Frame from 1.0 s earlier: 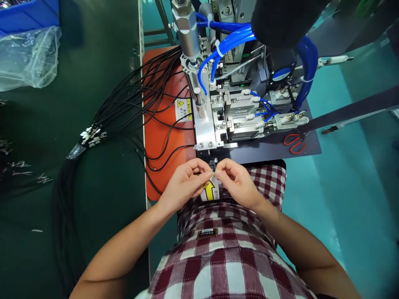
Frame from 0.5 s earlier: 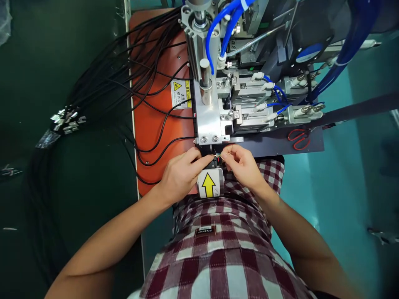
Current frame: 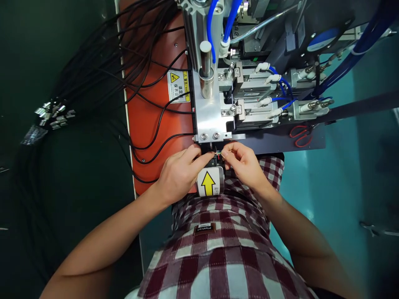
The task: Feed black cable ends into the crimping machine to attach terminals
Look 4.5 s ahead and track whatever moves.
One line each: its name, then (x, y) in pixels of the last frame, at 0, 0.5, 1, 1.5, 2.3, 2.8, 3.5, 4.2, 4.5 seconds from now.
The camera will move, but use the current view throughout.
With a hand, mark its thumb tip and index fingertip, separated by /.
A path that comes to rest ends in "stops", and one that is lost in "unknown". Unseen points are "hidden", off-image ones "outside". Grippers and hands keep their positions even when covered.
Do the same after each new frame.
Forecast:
right hand: (222, 150)/(223, 156) (221, 149)/(223, 155) (220, 150)/(222, 157) (222, 150)/(224, 156) (225, 151)/(223, 156) (226, 148)/(225, 153) (221, 150)/(222, 154) (219, 158)/(220, 161) (228, 153)/(226, 155)

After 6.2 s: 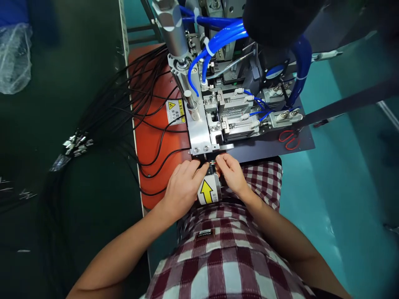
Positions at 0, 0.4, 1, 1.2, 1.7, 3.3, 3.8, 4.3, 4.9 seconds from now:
black cable bundle with white labels: (75, 146) (75, 146) (75, 146) (75, 146) (75, 146) (34, 144) (11, 152) (11, 152) (64, 128)
left hand: (201, 173)/(208, 163) (200, 174)/(208, 165) (201, 174)/(209, 164) (202, 171)/(209, 162) (187, 186)/(184, 168) (70, 214)/(68, 211) outside unknown

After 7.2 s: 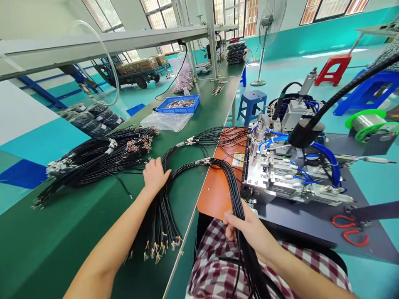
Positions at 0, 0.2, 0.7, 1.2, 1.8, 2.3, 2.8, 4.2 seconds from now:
black cable bundle with white labels: (204, 161) (202, 159) (192, 155) (193, 155) (193, 155) (186, 158) (188, 152) (189, 156)
left hand: (173, 169)/(166, 160) (164, 170)/(159, 166) (167, 169)/(163, 166) (151, 156)/(154, 146) (176, 171)/(170, 160) (178, 168)/(178, 161) (202, 167)/(193, 175) (223, 219)/(226, 220)
right hand: (222, 210)/(224, 199) (214, 201)/(214, 189) (193, 194)/(198, 194) (189, 196)/(194, 199) (198, 191)/(201, 192) (183, 199)/(185, 202) (181, 220)/(183, 214) (251, 237)/(250, 231)

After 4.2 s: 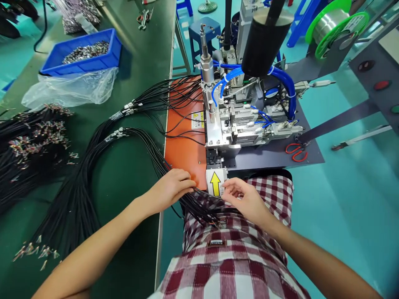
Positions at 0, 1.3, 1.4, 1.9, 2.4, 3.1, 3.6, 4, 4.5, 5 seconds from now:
single black cable: (198, 190) (175, 167) (174, 167) (174, 166) (173, 164) (172, 168) stops
left hand: (193, 190)/(198, 187) (223, 168)/(226, 160) (223, 167)/(226, 161) (221, 169)/(224, 163) (223, 174)/(223, 171) (221, 163)/(218, 169) (215, 163)/(220, 162) (212, 165)/(219, 161) stops
right hand: (223, 194)/(223, 188) (229, 168)/(229, 171) (225, 170)/(226, 172) (226, 170)/(227, 170) (225, 168)/(228, 174) (223, 166)/(222, 167) (226, 160)/(228, 165) stops

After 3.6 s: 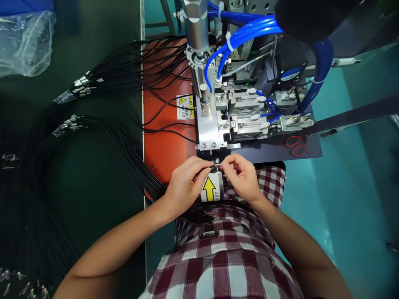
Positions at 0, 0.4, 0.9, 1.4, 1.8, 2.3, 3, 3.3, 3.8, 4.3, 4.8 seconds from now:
left hand: (208, 169)/(215, 166) (205, 168)/(214, 162) (206, 169)/(214, 162) (206, 170)/(213, 161) (206, 170)/(213, 161) (207, 170)/(214, 161) (207, 168)/(213, 161) (206, 169)/(213, 162) (204, 175)/(213, 162) (203, 170)/(212, 162) (190, 181)/(193, 164)
right hand: (222, 163)/(224, 168) (219, 158)/(222, 163) (220, 158)/(223, 163) (221, 159)/(223, 164) (222, 158)/(223, 162) (220, 156)/(220, 160) (221, 166)/(221, 169) (221, 161)/(223, 166) (219, 156)/(221, 162) stops

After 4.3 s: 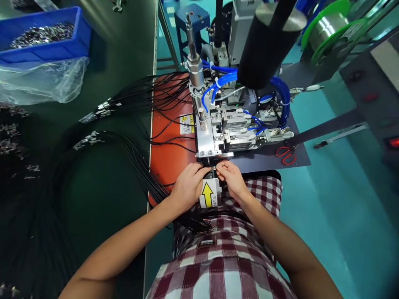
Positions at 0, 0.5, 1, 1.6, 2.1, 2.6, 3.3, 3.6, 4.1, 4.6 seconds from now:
single black cable: (161, 183) (161, 179) (152, 167) (169, 168) stops
single black cable: hidden hidden hidden (192, 183) (202, 184) (205, 182) stops
left hand: (202, 176)/(210, 170) (190, 187)/(193, 172) (184, 169)/(191, 165) (185, 187)/(189, 186) (212, 185)/(218, 179) (214, 183)/(208, 186) (210, 177)/(206, 177) (211, 180)/(212, 181) (209, 177)/(211, 177) (210, 177)/(208, 180)
right hand: (216, 164)/(218, 168) (219, 163)/(218, 168) (243, 171)/(240, 175) (218, 190)/(217, 183) (215, 186)/(215, 177) (217, 181)/(219, 181) (212, 179)/(215, 183) (215, 181)/(216, 185) (218, 175)/(217, 176) (211, 180)/(214, 183)

